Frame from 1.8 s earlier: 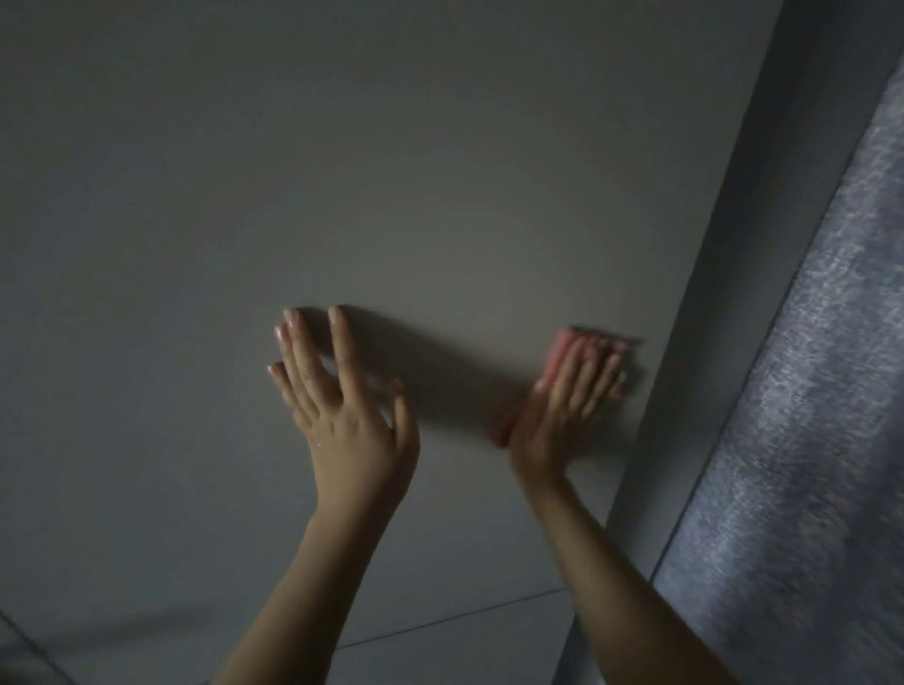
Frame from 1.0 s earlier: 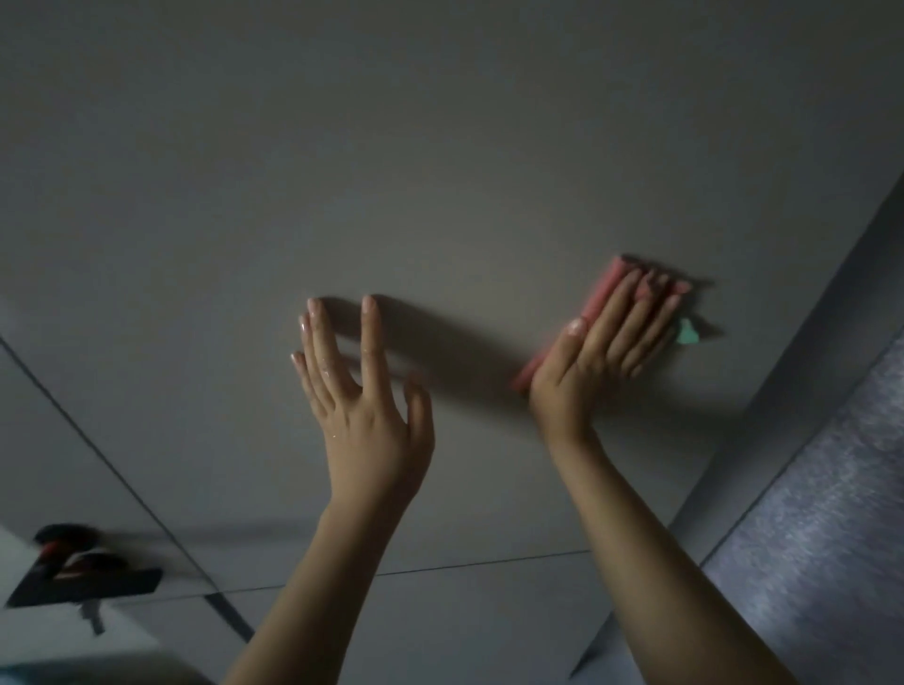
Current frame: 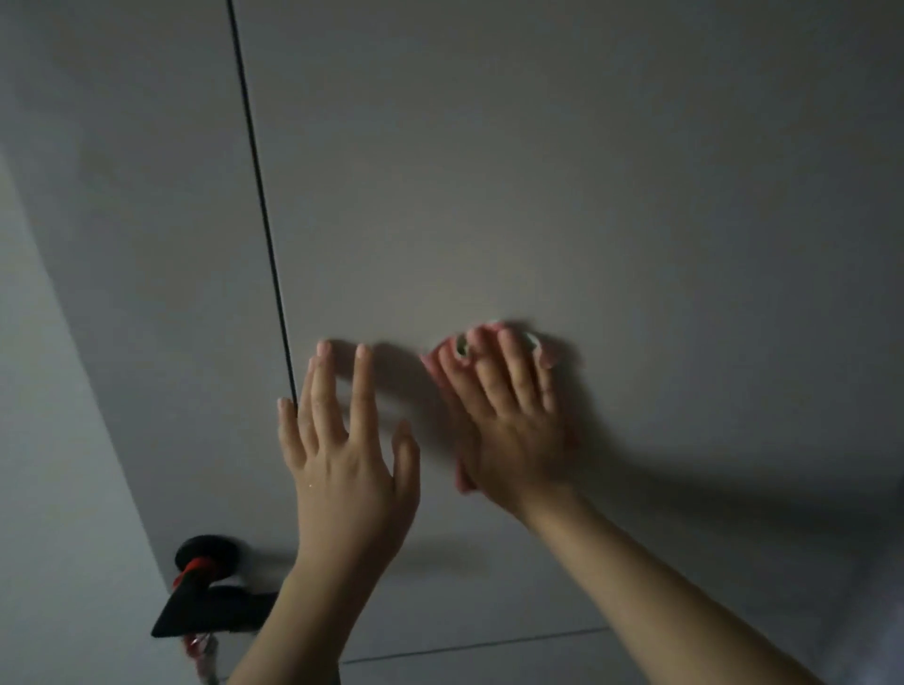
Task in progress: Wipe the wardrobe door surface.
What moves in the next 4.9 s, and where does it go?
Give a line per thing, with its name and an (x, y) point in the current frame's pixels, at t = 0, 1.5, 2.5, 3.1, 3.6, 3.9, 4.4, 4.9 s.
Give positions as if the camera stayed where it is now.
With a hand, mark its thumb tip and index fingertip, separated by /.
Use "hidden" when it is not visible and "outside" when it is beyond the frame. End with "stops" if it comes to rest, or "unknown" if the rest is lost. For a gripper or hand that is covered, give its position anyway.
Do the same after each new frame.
pink and green rag: (497, 398) (436, 479) (740, 435) (744, 531) (762, 551) (803, 512) (639, 561) (492, 567)
left hand: (402, 424)/(364, 348) (290, 525)/(205, 477) (568, 498)/(554, 429) (633, 474)/(605, 415) (629, 475)/(606, 419) (632, 476)/(607, 418) (496, 588)/(469, 524) (414, 629)/(386, 572)
right hand: (454, 400)/(451, 336) (391, 497)/(355, 461) (721, 421)/(744, 370) (720, 512)/(727, 463) (742, 529)/(756, 485) (794, 501)/(832, 461) (605, 547)/(621, 508) (454, 574)/(431, 543)

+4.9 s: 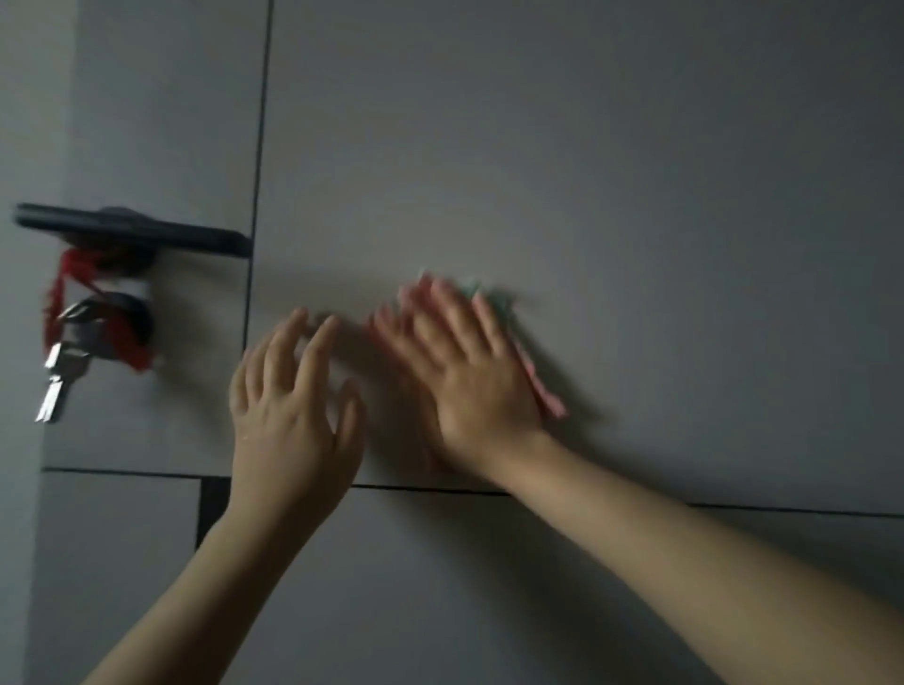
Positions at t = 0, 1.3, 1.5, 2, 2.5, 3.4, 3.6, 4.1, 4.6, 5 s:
pink and green rag: (463, 367) (244, 502) (278, 623) (350, 628) (490, 642) (630, 672) (725, 598) (814, 657) outside outside
left hand: (347, 384)/(326, 325) outside/(120, 674) outside/(121, 675) outside/(135, 669) outside/(269, 623) outside/(467, 636) outside/(535, 664) outside outside outside
right hand: (413, 371)/(389, 311) (184, 515)/(156, 457) (229, 649)/(188, 611) (312, 639)/(267, 596) (461, 637)/(422, 585) (619, 673)/(643, 612) (722, 578)/(752, 540) (820, 636)/(865, 610) outside outside/(604, 665)

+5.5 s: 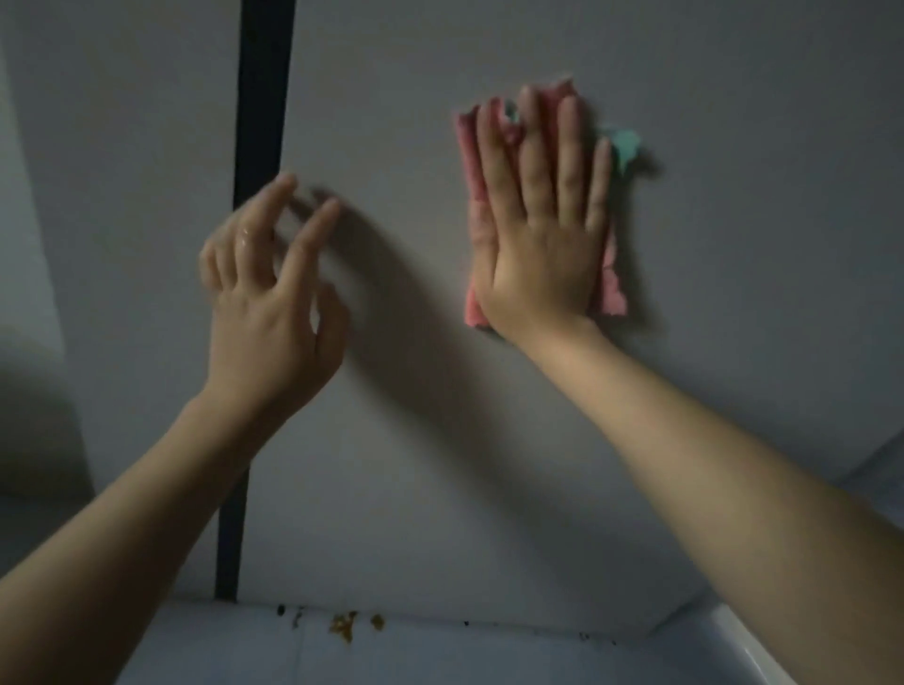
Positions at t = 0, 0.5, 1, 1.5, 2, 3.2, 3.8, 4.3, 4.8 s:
pink and green rag: (540, 209) (351, 221) (195, 288) (260, 391) (413, 480) hidden (325, 575) (400, 581) (465, 586)
left hand: (321, 277)/(321, 199) (209, 323)/(168, 244) (124, 404)/(71, 332) (148, 440)/(93, 356) (232, 490)/(171, 429) (184, 549)/(167, 487) (181, 543)/(171, 486) (210, 548)/(177, 493) (286, 567)/(235, 517)
right hand: (483, 192)/(496, 111) (299, 227)/(264, 159) (139, 305)/(90, 250) (219, 420)/(170, 391) (390, 495)/(345, 498) unknown

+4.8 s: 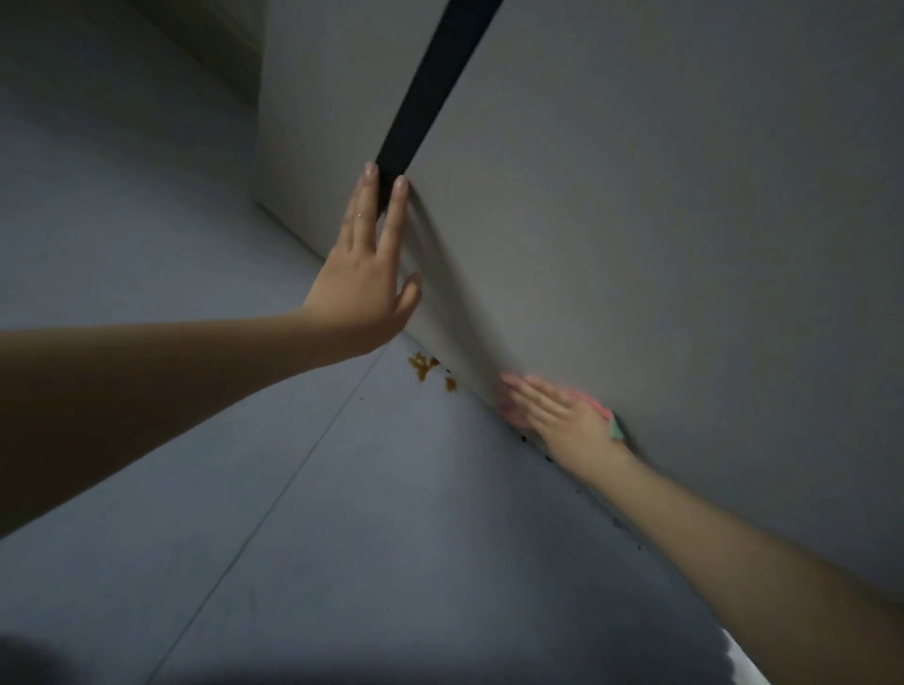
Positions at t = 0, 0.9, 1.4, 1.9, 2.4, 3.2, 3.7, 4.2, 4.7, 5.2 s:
pink and green rag: (558, 412) (747, 283) (571, 327) (652, 361) (796, 355) outside outside outside outside outside
left hand: (416, 268)/(391, 177) (462, 262)/(412, 175) (469, 257)/(419, 167) (516, 270)/(483, 163) (584, 266)/(510, 203) (813, 354)/(801, 241) outside outside outside outside
right hand: (522, 408)/(500, 388) (700, 262)/(796, 201) (552, 333)/(558, 264) (635, 352)/(660, 286) (755, 341)/(845, 287) outside outside outside outside outside

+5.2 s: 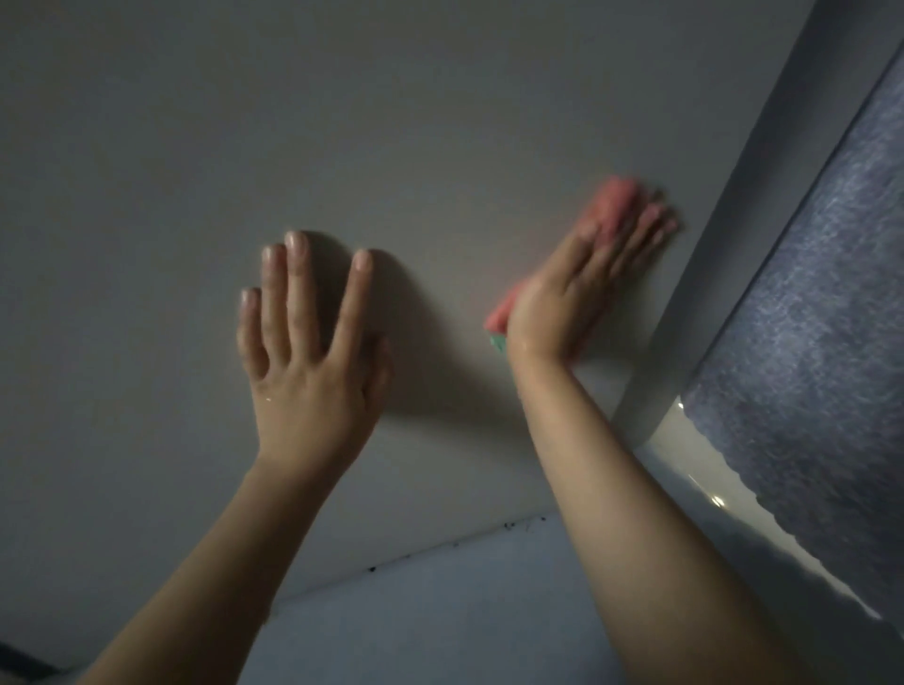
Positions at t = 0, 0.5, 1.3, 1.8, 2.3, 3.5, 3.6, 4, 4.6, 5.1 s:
pink and green rag: (579, 261) (579, 336) (478, 427) (500, 503) (549, 484) (288, 374) (263, 418) outside outside outside
left hand: (371, 323)/(348, 247) (370, 321)/(345, 247) (340, 379)/(323, 305) (325, 440)/(292, 384) (340, 483)/(298, 431) (193, 524)/(107, 472) (132, 529)/(42, 481) outside outside outside
right hand: (592, 236)/(634, 224) (604, 318)/(635, 317) (446, 442)/(426, 411) (484, 499)/(454, 508) (531, 529)/(511, 511) (267, 382)/(203, 328) (246, 435)/(165, 387) outside outside outside

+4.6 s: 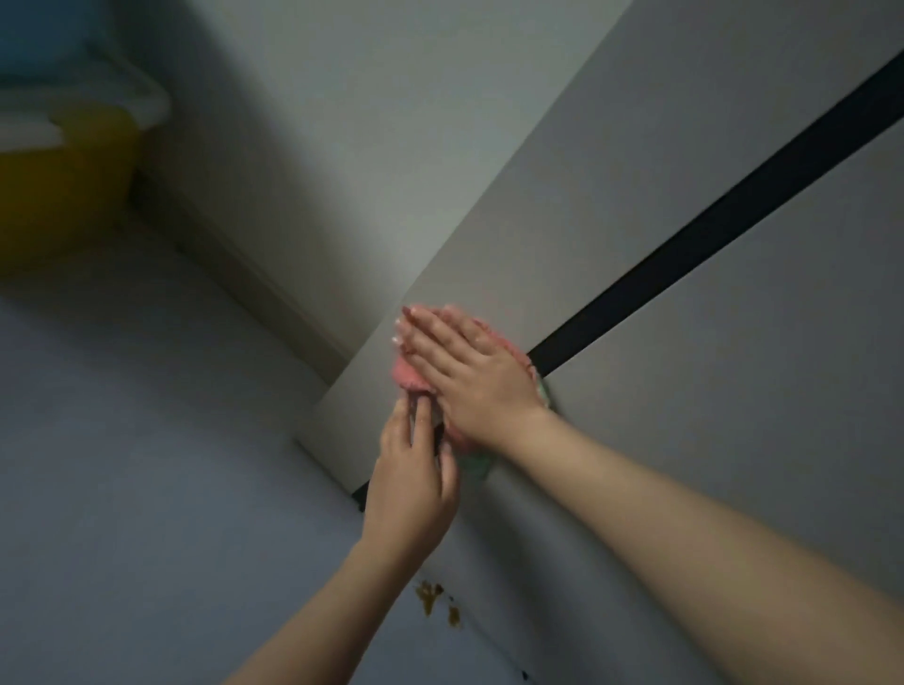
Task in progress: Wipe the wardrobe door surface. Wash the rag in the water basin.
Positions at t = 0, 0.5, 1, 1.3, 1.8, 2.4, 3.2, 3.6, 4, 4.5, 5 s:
pink and green rag: (463, 381) (501, 379) (691, 461) outside hidden outside outside outside outside outside outside
left hand: (452, 439)/(427, 383) (419, 384)/(386, 329) (552, 323)/(509, 266) outside unknown
right hand: (442, 379)/(428, 333) (467, 390)/(470, 326) (714, 408)/(675, 342) outside unknown

